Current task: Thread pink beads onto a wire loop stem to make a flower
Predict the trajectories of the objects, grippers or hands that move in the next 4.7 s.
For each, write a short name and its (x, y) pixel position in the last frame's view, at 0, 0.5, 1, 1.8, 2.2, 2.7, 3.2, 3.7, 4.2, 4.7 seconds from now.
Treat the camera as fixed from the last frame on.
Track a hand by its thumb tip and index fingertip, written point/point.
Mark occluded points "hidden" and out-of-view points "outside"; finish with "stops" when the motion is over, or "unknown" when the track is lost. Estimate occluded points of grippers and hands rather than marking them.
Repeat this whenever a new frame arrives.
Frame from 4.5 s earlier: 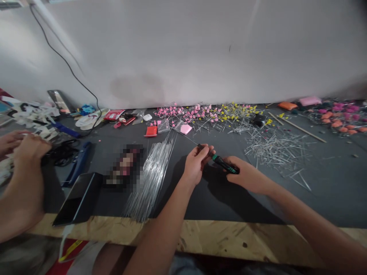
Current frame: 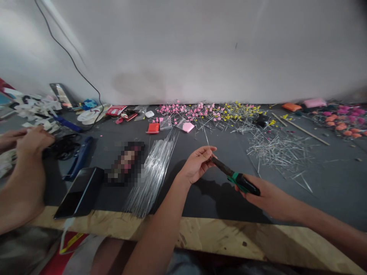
green and black pliers: (236, 179) hidden hidden (228, 164) (229, 168) (231, 176) (237, 195) (242, 206) (244, 219) (244, 220)
thin silver wire stem: (207, 140) (228, 148) (193, 139) (192, 151) (192, 158) (186, 172) (194, 197) (211, 210) (208, 225) (206, 231)
left hand: (212, 151)/(216, 150) (222, 169)/(223, 168) (207, 147)/(207, 148) (203, 143)/(201, 143) (205, 145)/(203, 144) (212, 153)/(209, 153) (217, 167)/(216, 165) (222, 181)/(224, 182) (221, 192)/(224, 197) (222, 194)/(223, 199)

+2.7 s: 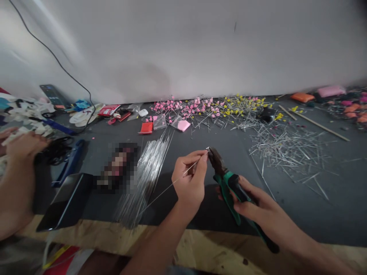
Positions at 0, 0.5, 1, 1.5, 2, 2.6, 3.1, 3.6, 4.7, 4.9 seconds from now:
green and black pliers: (228, 184) (235, 209) (242, 223) (244, 240) (243, 242) (243, 239) (244, 238) (237, 244) (247, 228) (247, 234)
thin silver wire stem: (172, 184) (178, 219) (200, 236) (195, 258) (192, 268) (191, 266) (180, 253) (156, 200) (151, 252) (152, 251)
left hand: (205, 159)/(201, 159) (210, 177)/(207, 177) (216, 195)/(217, 198) (214, 209)/(215, 219) (215, 212)/(215, 223) (217, 210)/(217, 219) (215, 206)/(216, 210) (205, 216)/(202, 216) (208, 204)/(210, 207) (208, 206)/(210, 210)
right hand: (233, 203)/(224, 193) (237, 235)/(232, 227) (248, 251)/(245, 246) outside/(237, 257) outside/(236, 261) outside/(234, 258) outside/(238, 263) outside/(239, 266) (265, 269)/(234, 221) outside/(231, 224)

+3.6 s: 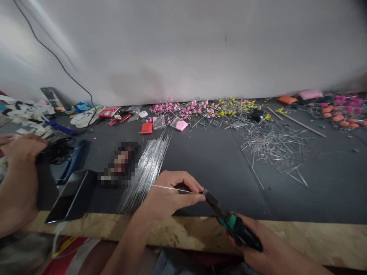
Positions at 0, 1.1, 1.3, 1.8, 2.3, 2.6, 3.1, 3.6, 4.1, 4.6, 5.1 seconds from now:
green and black pliers: (229, 222) (237, 208) (237, 212) (239, 214) (239, 214) (239, 214) (239, 214) (239, 214) (239, 214) (239, 215) (236, 222)
thin silver wire stem: (159, 186) (158, 222) (159, 220) (159, 223) (158, 225) (158, 224) (159, 225) (158, 221) (157, 218) (155, 214) (147, 201)
left hand: (201, 196)/(199, 195) (204, 187)/(205, 187) (204, 188)/(206, 188) (205, 191)/(207, 190) (204, 190)/(207, 189) (204, 190)/(207, 190) (204, 190)/(208, 191) (204, 191)/(208, 191) (204, 192)/(208, 191) (204, 192)/(208, 191) (203, 199)/(203, 198)
right hand: (244, 248)/(230, 238) (251, 237)/(227, 203) (249, 242)/(224, 205) (248, 243)/(223, 209) (249, 244)/(223, 205) (249, 242)/(223, 203) (249, 244)/(222, 206) (250, 242)/(224, 207) (250, 243)/(224, 209) (249, 242)/(226, 218) (254, 253)/(229, 236)

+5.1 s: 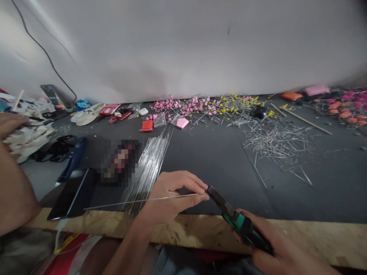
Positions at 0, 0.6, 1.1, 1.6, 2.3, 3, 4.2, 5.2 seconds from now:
green and black pliers: (238, 221) (237, 230) (240, 218) (241, 217) (242, 216) (242, 214) (242, 218) (241, 220)
thin silver wire stem: (147, 200) (166, 185) (151, 193) (154, 197) (154, 193) (151, 196) (154, 192) (157, 187)
left hand: (204, 198)/(204, 197) (202, 216)/(197, 210) (204, 198)/(200, 196) (206, 197)/(202, 196) (205, 199)/(201, 196) (204, 197)/(199, 195) (205, 198)/(199, 198) (205, 201)/(200, 197)
right hand: (256, 253)/(231, 235) (263, 257)/(227, 227) (257, 245)/(225, 206) (258, 243)/(226, 211) (260, 243)/(227, 206) (256, 240)/(228, 204) (259, 241)/(227, 208) (261, 247)/(227, 211)

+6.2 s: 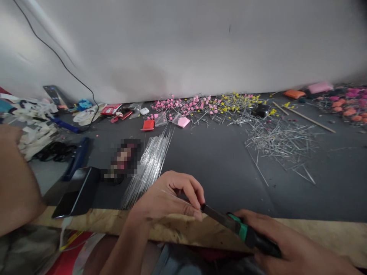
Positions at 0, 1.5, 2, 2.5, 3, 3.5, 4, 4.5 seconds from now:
green and black pliers: (242, 231) (219, 188) (206, 180) (209, 185) (216, 186) (220, 197) (222, 192) (229, 200)
thin silver wire stem: (170, 187) (162, 148) (159, 137) (161, 140) (163, 139) (173, 146) (163, 155) (155, 170)
left hand: (202, 219)/(200, 213) (203, 180)/(205, 161) (210, 175)/(208, 169) (212, 179)/(211, 172) (180, 162)/(186, 153) (183, 168)/(188, 164) (186, 170)/(187, 166) (187, 174)/(187, 171)
right hand: (267, 257)/(232, 238) (232, 211)/(217, 203) (211, 200)/(204, 184) (214, 206)/(207, 194) (220, 210)/(216, 205) (231, 226)/(221, 218) (236, 223)/(222, 203) (240, 232)/(223, 199)

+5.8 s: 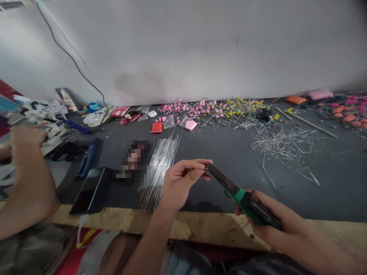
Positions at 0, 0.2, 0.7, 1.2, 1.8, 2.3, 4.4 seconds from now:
green and black pliers: (240, 197) (241, 197) (241, 197) (223, 178) (220, 181) (225, 184) (235, 193)
thin silver wire stem: (169, 166) (169, 166) (169, 167) (174, 152) (172, 153) (176, 154) (184, 149)
left hand: (201, 170)/(202, 169) (202, 171)/(203, 169) (201, 171)/(203, 169) (239, 192)/(226, 167) (238, 188)/(226, 177) (244, 192)/(232, 180) (201, 177)/(201, 176)
right hand: (254, 228)/(233, 203) (254, 225)/(234, 203) (256, 224)/(238, 208) (234, 201)/(221, 188) (229, 203)/(219, 189) (227, 203)/(218, 187) (258, 215)/(252, 212)

